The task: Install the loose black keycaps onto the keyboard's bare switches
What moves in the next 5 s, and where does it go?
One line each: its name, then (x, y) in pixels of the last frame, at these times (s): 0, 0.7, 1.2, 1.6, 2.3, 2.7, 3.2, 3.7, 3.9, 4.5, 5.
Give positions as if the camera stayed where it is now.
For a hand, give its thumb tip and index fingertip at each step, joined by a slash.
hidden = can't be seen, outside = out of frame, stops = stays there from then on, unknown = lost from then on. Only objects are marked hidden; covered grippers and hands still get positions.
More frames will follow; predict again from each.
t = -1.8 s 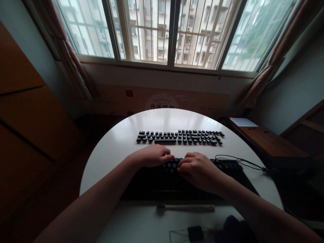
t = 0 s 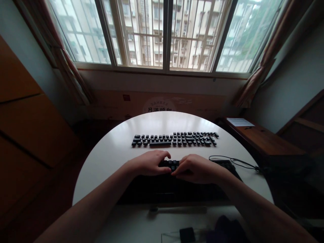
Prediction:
black keycap: (175, 134) (175, 134) (175, 134) (175, 134) (173, 134) (171, 133) (169, 131) (181, 160) (180, 168) (177, 171) (176, 173)
left hand: (170, 171)/(171, 160) (174, 175)/(173, 163) (174, 177)/(173, 162) (174, 177)/(172, 163) (173, 177)/(172, 163) (173, 177)/(172, 163) (173, 173)/(173, 163) (173, 174)/(174, 162) (174, 166)/(174, 163) (170, 160)/(168, 163) (169, 157)/(163, 165)
right hand: (179, 176)/(172, 177) (184, 145)/(181, 145) (178, 131)/(177, 130) (173, 133)/(176, 131) (173, 134)/(174, 133) (172, 133)/(172, 132) (169, 131)/(168, 130) (183, 162)/(182, 160) (181, 174)/(179, 172) (179, 175)/(176, 174) (177, 177)/(175, 176)

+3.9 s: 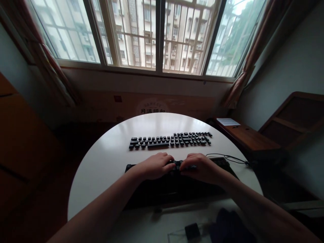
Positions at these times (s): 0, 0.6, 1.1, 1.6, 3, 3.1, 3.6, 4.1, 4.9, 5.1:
black keycap: (176, 134) (176, 134) (176, 134) (176, 134) (176, 134) (176, 134) (176, 134) (175, 134) (177, 131) (187, 153)
left hand: (175, 166)/(174, 164) (171, 160)/(169, 165) (170, 158)/(163, 166) (170, 159)/(162, 166) (171, 162)/(166, 165) (170, 162)/(165, 165) (168, 163)/(163, 165) stops
right hand: (182, 174)/(180, 172) (180, 175)/(178, 174) (179, 177)/(176, 177) (179, 175)/(179, 179) (187, 175)/(178, 177) (187, 175)/(178, 178) (178, 132)/(174, 131) (176, 135)/(174, 133) (178, 133)/(177, 132) (187, 154)/(186, 153)

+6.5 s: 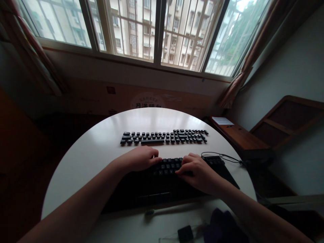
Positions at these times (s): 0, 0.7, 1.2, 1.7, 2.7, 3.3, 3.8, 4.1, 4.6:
black keycap: (175, 131) (175, 131) (175, 131) (175, 131) (171, 129) (190, 141) (185, 159) (183, 163) (183, 167)
left hand: (162, 160)/(155, 163) (166, 162)/(164, 160) (168, 159)/(164, 161) stops
right hand: (179, 174)/(177, 176) (187, 172)/(177, 174) (186, 172)/(176, 175) (179, 127)/(176, 127) (172, 130)/(170, 129) (191, 145)/(190, 143) (189, 164)/(187, 165) (188, 168)/(186, 166) (186, 173)/(182, 168)

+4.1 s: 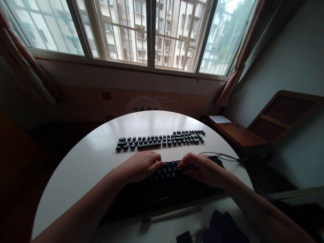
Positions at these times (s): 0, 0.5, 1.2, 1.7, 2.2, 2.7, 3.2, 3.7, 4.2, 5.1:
black keycap: (180, 167) (179, 172) (177, 174) (179, 174) (181, 174) hidden hidden hidden hidden hidden
black keycap: (175, 132) (175, 132) (175, 132) (175, 132) (175, 132) (175, 132) (175, 132) (175, 132) (174, 132) (183, 169)
left hand: (164, 163)/(158, 168) (164, 164)/(159, 167) (168, 176)/(169, 172) (168, 176)/(170, 174) (167, 176)/(172, 174) (170, 181)/(181, 174) (172, 185)/(180, 177) (170, 188)/(179, 177) (171, 189)/(179, 179) (168, 185)/(177, 177)
right hand: (185, 172)/(182, 170) (183, 177)/(179, 172) (180, 178)/(178, 179) (179, 179)/(181, 179) (183, 179)/(183, 180) (192, 152)/(188, 153) (181, 132)/(179, 131) (176, 132)/(174, 130) (175, 133)/(173, 132) (188, 174)/(183, 172)

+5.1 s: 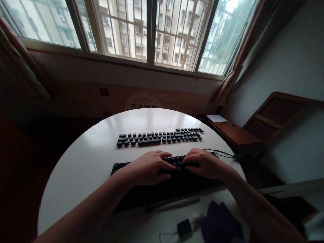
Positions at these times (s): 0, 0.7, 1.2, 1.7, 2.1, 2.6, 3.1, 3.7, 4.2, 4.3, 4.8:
black keycap: (178, 130) (178, 130) (178, 130) (178, 130) (178, 130) (177, 129) (175, 122) (193, 158) (192, 161) (191, 162) (190, 165)
left hand: (169, 178)/(177, 171) (171, 176)/(178, 172) (172, 178)/(181, 171) (177, 183)/(186, 166) (177, 182)/(186, 167) (178, 184)/(186, 168) (178, 184)/(185, 170) (177, 175)/(182, 161) (176, 184)/(185, 167) (176, 184)/(185, 167) (175, 187)/(185, 166)
right hand: (188, 169)/(183, 167) (186, 171)/(181, 170) (185, 170)/(183, 166) (188, 164)/(188, 158) (184, 129)/(182, 128) (178, 129)/(176, 128) (177, 123)/(176, 123) (196, 161)/(192, 157) (195, 165)/(191, 161) (194, 166)/(190, 162) (191, 168)/(188, 168)

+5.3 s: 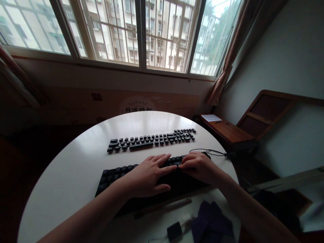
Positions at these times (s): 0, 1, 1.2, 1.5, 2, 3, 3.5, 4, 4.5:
left hand: (169, 190)/(178, 167) (173, 190)/(181, 168) (173, 189)/(181, 168) (172, 186)/(180, 167) (165, 178)/(171, 163) (168, 185)/(178, 171) stops
right hand: (182, 170)/(180, 172) (185, 170)/(181, 171) (184, 170)/(181, 172) (183, 170)/(180, 171) (184, 169)/(179, 169) (183, 171)/(180, 170) (183, 171)/(181, 172) (186, 168)/(183, 165) (185, 169)/(182, 167)

